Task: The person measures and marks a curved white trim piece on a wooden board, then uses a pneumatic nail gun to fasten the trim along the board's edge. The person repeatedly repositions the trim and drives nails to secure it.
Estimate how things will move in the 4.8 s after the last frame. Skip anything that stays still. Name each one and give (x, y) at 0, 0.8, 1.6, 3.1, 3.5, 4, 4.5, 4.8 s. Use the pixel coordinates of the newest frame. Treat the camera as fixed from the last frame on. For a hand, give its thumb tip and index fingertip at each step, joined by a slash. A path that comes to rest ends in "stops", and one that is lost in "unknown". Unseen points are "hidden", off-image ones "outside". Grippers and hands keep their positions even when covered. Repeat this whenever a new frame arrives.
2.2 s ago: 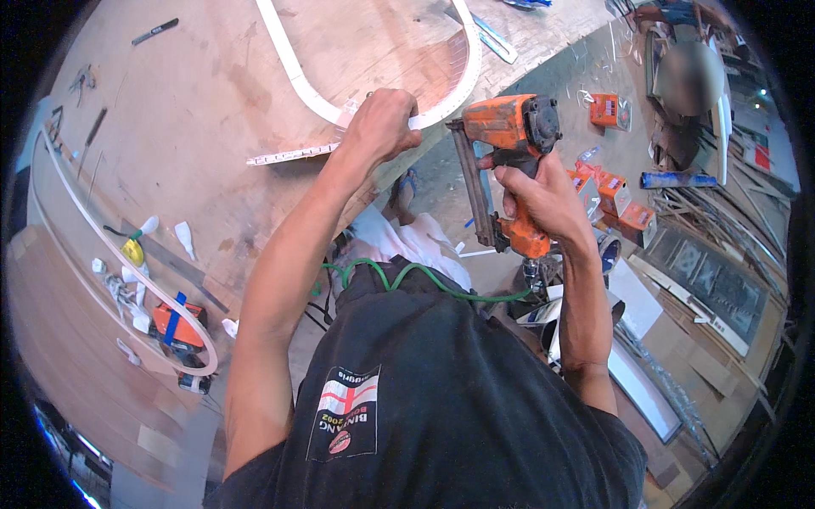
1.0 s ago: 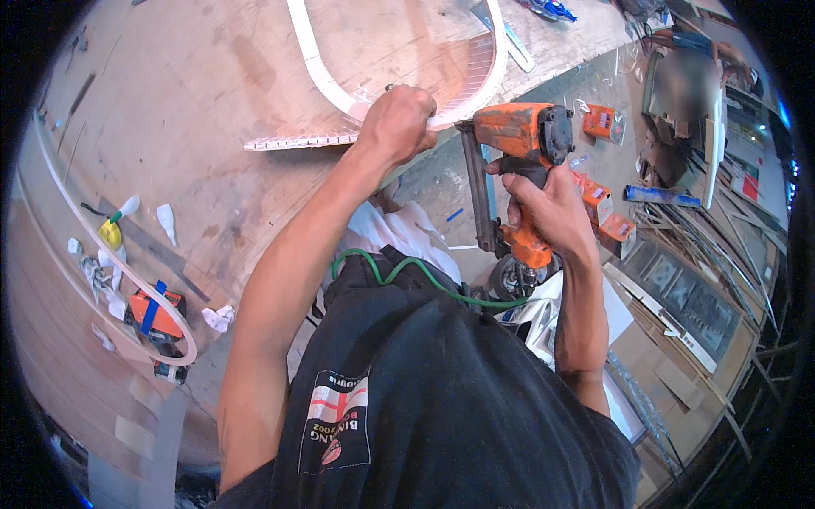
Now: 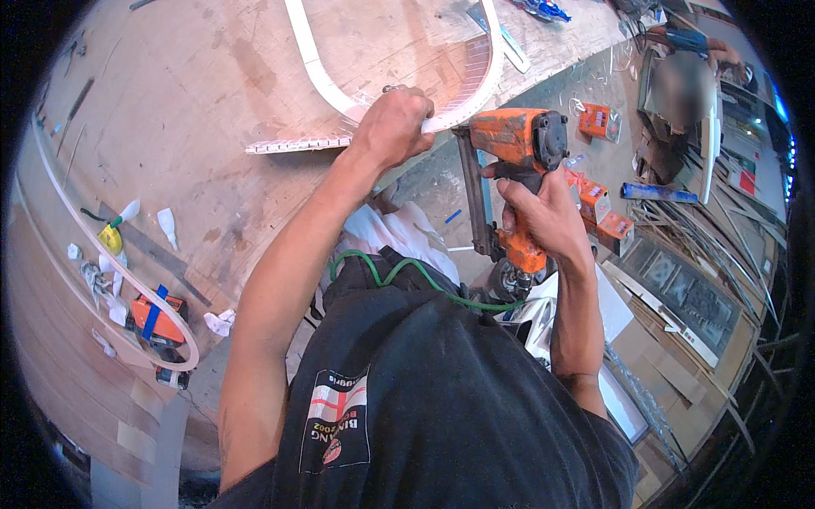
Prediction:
orange pneumatic nail gun: (518, 154) (503, 149) (552, 207) (498, 155) (498, 155) (518, 173) (526, 216) (519, 229)
curved white trim frame: (444, 120) (443, 116) (414, 119) (417, 123) (418, 125) (417, 126) (433, 116) (412, 120)
left hand: (420, 133)/(423, 120) (420, 130)/(420, 120) (386, 134)/(390, 109) (395, 137)/(397, 121) (399, 138)/(396, 123) (395, 140)/(393, 119) (424, 130)/(418, 118) (399, 133)/(400, 111)
right hand: (502, 182)/(501, 150) (487, 180)/(484, 155) (534, 225)/(541, 194) (477, 183)/(489, 147) (481, 181)/(480, 157) (498, 195)/(503, 166) (508, 233)/(517, 209) (499, 244)/(512, 222)

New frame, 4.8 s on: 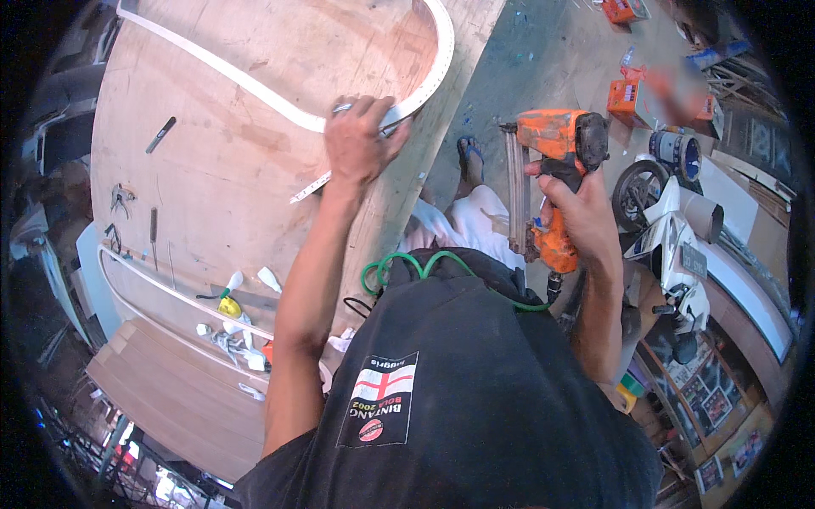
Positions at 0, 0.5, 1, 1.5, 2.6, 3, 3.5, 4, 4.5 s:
orange pneumatic nail gun: (559, 151) (557, 156) (523, 128) (479, 103) (481, 109) (465, 108) (467, 111) (505, 117) (518, 132)
curved white trim frame: (407, 106) (394, 113) (398, 113) (407, 112) (412, 111) (412, 110) (413, 111) (423, 105) (426, 98)
left hand: (405, 123)/(393, 105) (369, 144)/(372, 112) (371, 134)/(380, 109) (405, 131)/(383, 118) (409, 126)/(385, 121) (406, 129)/(390, 120) (408, 131)/(390, 120) (410, 128)/(401, 113) (425, 112)/(408, 105)
right hand: (543, 176)/(551, 147) (542, 183)/(550, 149) (511, 157)/(512, 125) (470, 137)/(468, 105) (471, 144)/(477, 107) (458, 143)/(460, 108) (456, 150)/(465, 104) (492, 152)/(497, 114) (502, 166)/(513, 124)

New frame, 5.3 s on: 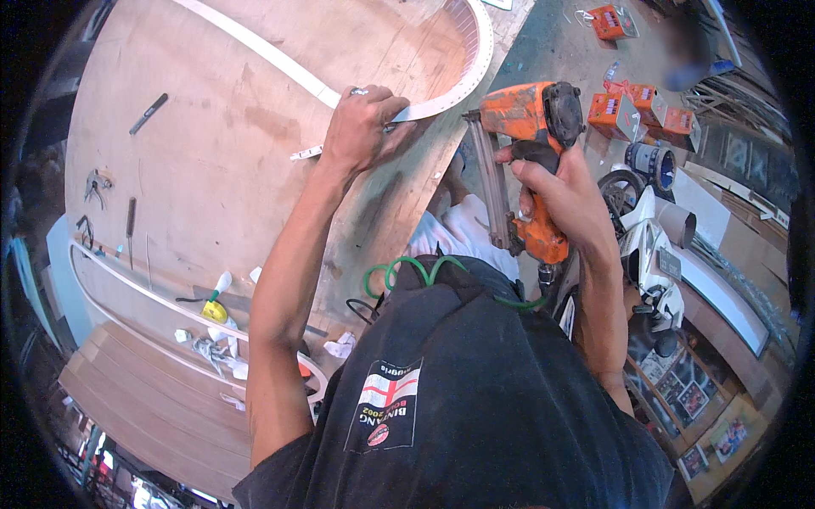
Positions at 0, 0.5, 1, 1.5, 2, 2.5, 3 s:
orange pneumatic nail gun: (530, 130) (498, 112) (498, 118) (503, 118) (507, 118) (568, 126) (615, 131)
curved white trim frame: (427, 108) (428, 110) (429, 111) (431, 111) (430, 112) (428, 111) (438, 92)
left hand: (405, 122)/(405, 105) (413, 128)/(411, 109) (418, 127)/(410, 115) (416, 128)/(411, 109) (415, 128)/(411, 111) (414, 128)/(402, 114) (424, 112)/(418, 101)
right hand: (518, 162)/(516, 128) (489, 146)/(487, 115) (488, 150)/(491, 124) (491, 148)/(495, 120) (494, 152)/(501, 117) (553, 154)/(550, 126) (603, 152)/(600, 120)

